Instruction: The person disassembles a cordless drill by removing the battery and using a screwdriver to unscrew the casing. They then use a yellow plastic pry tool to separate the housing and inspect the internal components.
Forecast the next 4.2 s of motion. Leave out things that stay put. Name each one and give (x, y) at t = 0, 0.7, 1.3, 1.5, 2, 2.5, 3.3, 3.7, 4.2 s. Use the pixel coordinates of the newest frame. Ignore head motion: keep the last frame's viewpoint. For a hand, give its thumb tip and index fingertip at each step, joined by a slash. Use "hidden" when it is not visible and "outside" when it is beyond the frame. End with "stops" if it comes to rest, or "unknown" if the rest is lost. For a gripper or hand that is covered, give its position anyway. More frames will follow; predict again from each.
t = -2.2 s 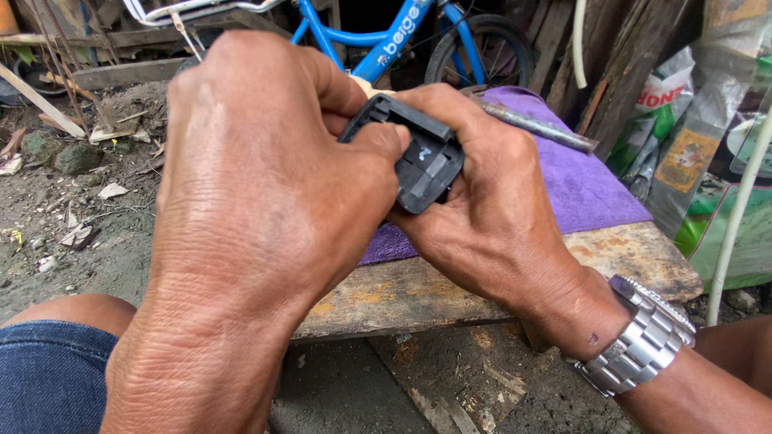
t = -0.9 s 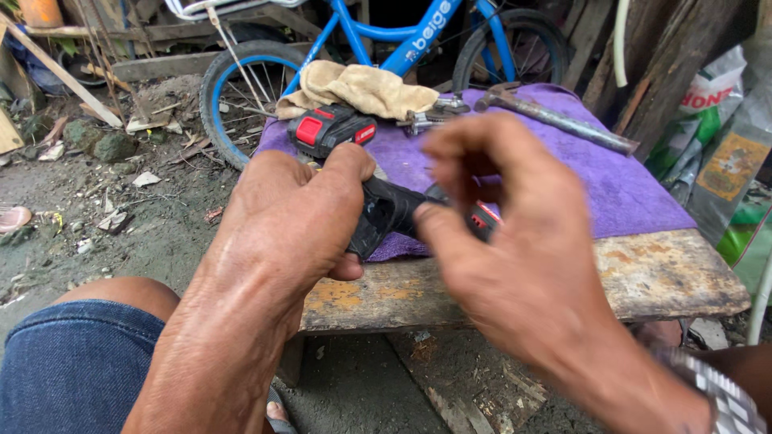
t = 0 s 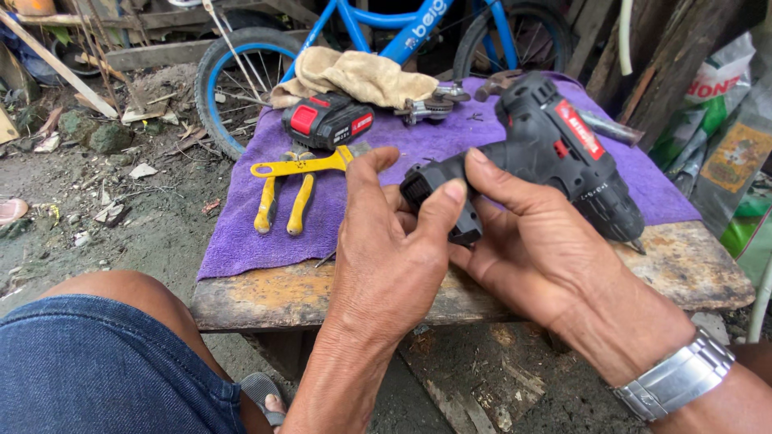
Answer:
dark grey cordless drill: (531, 163) (578, 120) (613, 143) (613, 150) (615, 134) (601, 127) stops
small black screw: hidden (431, 160) (431, 160) (431, 160) hidden hidden hidden hidden (484, 92)
left hand: (453, 188)/(399, 156) (469, 209)/(429, 190) (535, 221)/(467, 205) (513, 202)/(466, 206) (442, 171)/(434, 154) (445, 181)/(435, 165) (430, 164)/(430, 153) (451, 146)/(448, 146) (478, 99)/(487, 90)
right hand: (477, 151)/(466, 156) (478, 169)/(488, 167) (529, 184)/(523, 193) (534, 178)/(528, 190) (531, 174)/(523, 185) (518, 173)/(516, 184) (520, 171)/(515, 185) (516, 174)/(509, 187) (521, 172)/(509, 186)

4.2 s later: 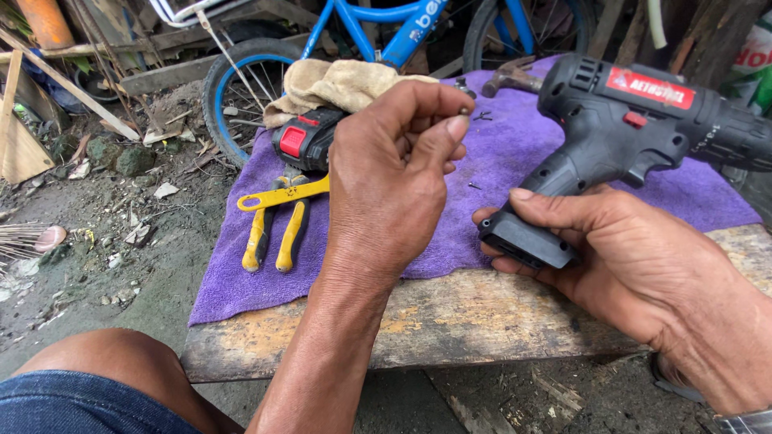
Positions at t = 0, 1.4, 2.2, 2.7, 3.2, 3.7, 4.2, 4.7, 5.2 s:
small black screw: (474, 186) (474, 186) hidden hidden hidden (422, 103) hidden hidden hidden
left hand: (459, 120)/(468, 107) (446, 155)/(439, 142) (462, 183)/(468, 178) (458, 124)/(463, 124) (426, 98)/(440, 79) (412, 107)/(426, 98) (439, 135)/(444, 137) (451, 176)/(443, 174) (469, 149)/(463, 144)
right hand: (523, 189)/(512, 204) (518, 189)/(515, 204) (518, 190)/(515, 201) (519, 188)/(513, 200) (519, 187)/(517, 198) (519, 189)/(518, 199) (520, 189)/(518, 197) (516, 186)/(514, 197) (519, 172)/(508, 182)

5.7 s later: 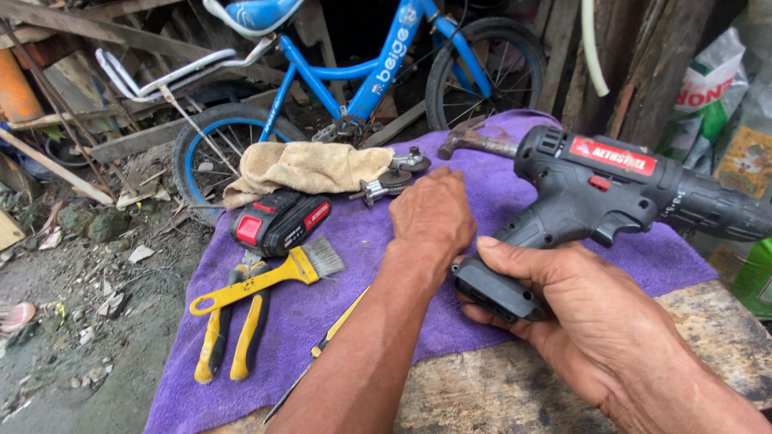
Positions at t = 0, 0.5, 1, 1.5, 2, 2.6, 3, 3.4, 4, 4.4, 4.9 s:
dark grey cordless drill: (579, 199) (590, 195) (600, 196) (595, 201) (590, 207) (587, 208) (588, 205) (588, 207) (584, 208) (585, 211) (580, 205)
small black screw: hidden hidden hidden (436, 193) hidden hidden hidden (456, 262) (455, 265) (454, 266) hidden
left hand: (456, 204)/(455, 181) (444, 194)/(440, 186) (419, 205)/(422, 203) (429, 185)/(436, 188) (431, 212)/(437, 199) (423, 246)/(431, 228) (439, 249)/(443, 243) (445, 254)/(446, 252) (463, 261)/(455, 266) (442, 250)/(454, 262) (454, 256)/(445, 276)
right hand: (492, 240)/(487, 249) (506, 235)/(499, 247) (512, 229)/(508, 243) (507, 232)/(505, 242) (512, 228)/(499, 241) (505, 234)/(495, 245) (502, 240)/(490, 254) (501, 238)/(493, 251) (493, 244)/(485, 251) stops

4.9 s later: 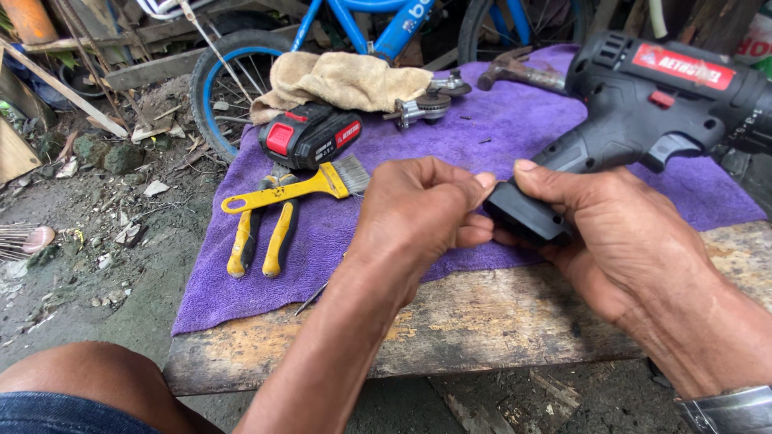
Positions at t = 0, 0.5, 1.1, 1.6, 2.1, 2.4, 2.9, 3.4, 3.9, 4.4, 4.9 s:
dark grey cordless drill: (632, 118) (630, 119) (625, 116) (624, 126) (622, 122) stops
black and yellow screwdriver: (314, 298) (314, 298) (314, 298) (349, 250) (393, 190) (425, 146) (422, 94) (386, 98) (420, 74) (423, 85) (451, 50)
left hand: (489, 173)/(476, 195) (489, 173)/(480, 184) (486, 176)/(475, 196) (418, 227)/(384, 190) (411, 206)/(399, 196) (444, 156)/(436, 142) (438, 108)/(429, 82) (403, 111)/(355, 21) (438, 81)/outside (440, 85)/outside (458, 71)/outside
right hand: (530, 161)/(519, 172) (531, 163)/(522, 174) (523, 162)/(518, 172) (526, 159)/(515, 173) (522, 162)/(520, 176) (521, 159)/(511, 174) (520, 163)/(508, 175) (515, 163)/(502, 178) (514, 165)/(503, 181) stops

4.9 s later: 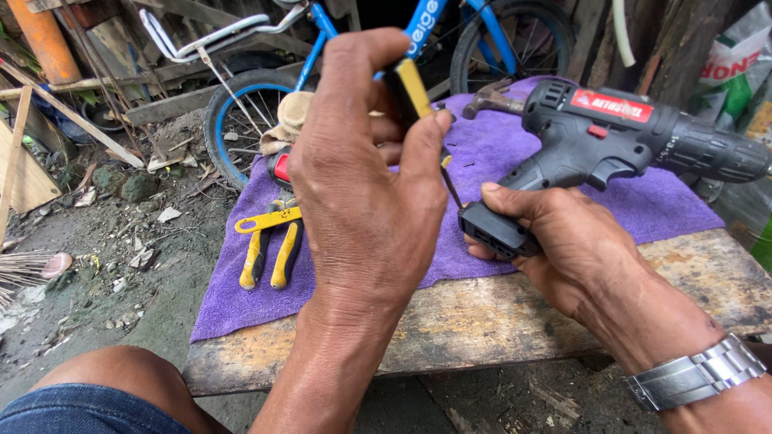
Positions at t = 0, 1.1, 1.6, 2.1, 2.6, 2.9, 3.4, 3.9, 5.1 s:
black and yellow screwdriver: (420, 108) hidden (429, 106) (423, 109) (410, 105) (409, 105) (400, 113) (423, 146) (409, 145)
left hand: (435, 114)/(399, 51) (442, 79)/(432, 59) (448, 95)/(428, 63) (451, 103)/(431, 71) (432, 103)/(402, 62) (432, 90)/(413, 61) (432, 99)/(402, 67) (407, 110)/(395, 67) (417, 119)/(398, 82)

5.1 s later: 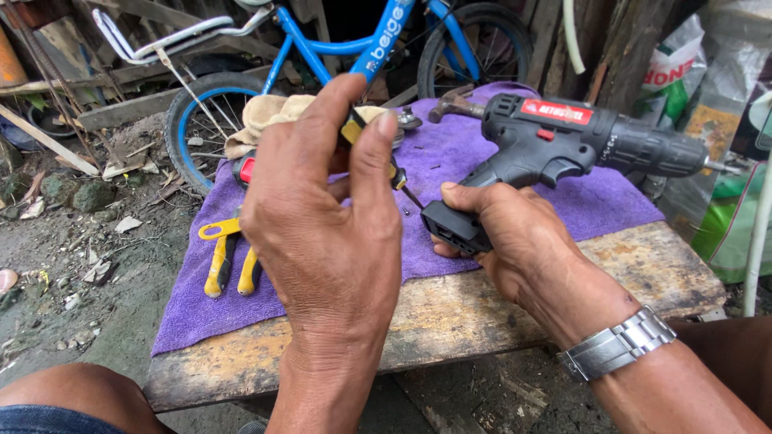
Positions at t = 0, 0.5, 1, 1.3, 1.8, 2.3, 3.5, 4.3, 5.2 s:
dark grey cordless drill: (531, 149) (530, 149) (521, 148) (486, 150) (400, 175) (446, 142) (407, 222) (509, 189) (540, 147)
black and yellow screwdriver: (368, 147) (315, 171) (350, 224) (351, 209) hidden hidden (331, 268) (331, 268) hidden
left hand: (374, 121)/(354, 85) (273, 144)/(272, 145) (344, 231)/(335, 225) (328, 208)/(327, 202) (314, 216)/(322, 202) (389, 164)/(402, 156) unknown
right hand: (448, 184)/(446, 197) (450, 181)/(449, 194) (445, 184)/(447, 195) (423, 190)/(424, 200) (363, 236)/(360, 240) (379, 230)/(375, 235) (366, 275)/(362, 286) (457, 231)/(447, 243) (462, 178)/(452, 193)

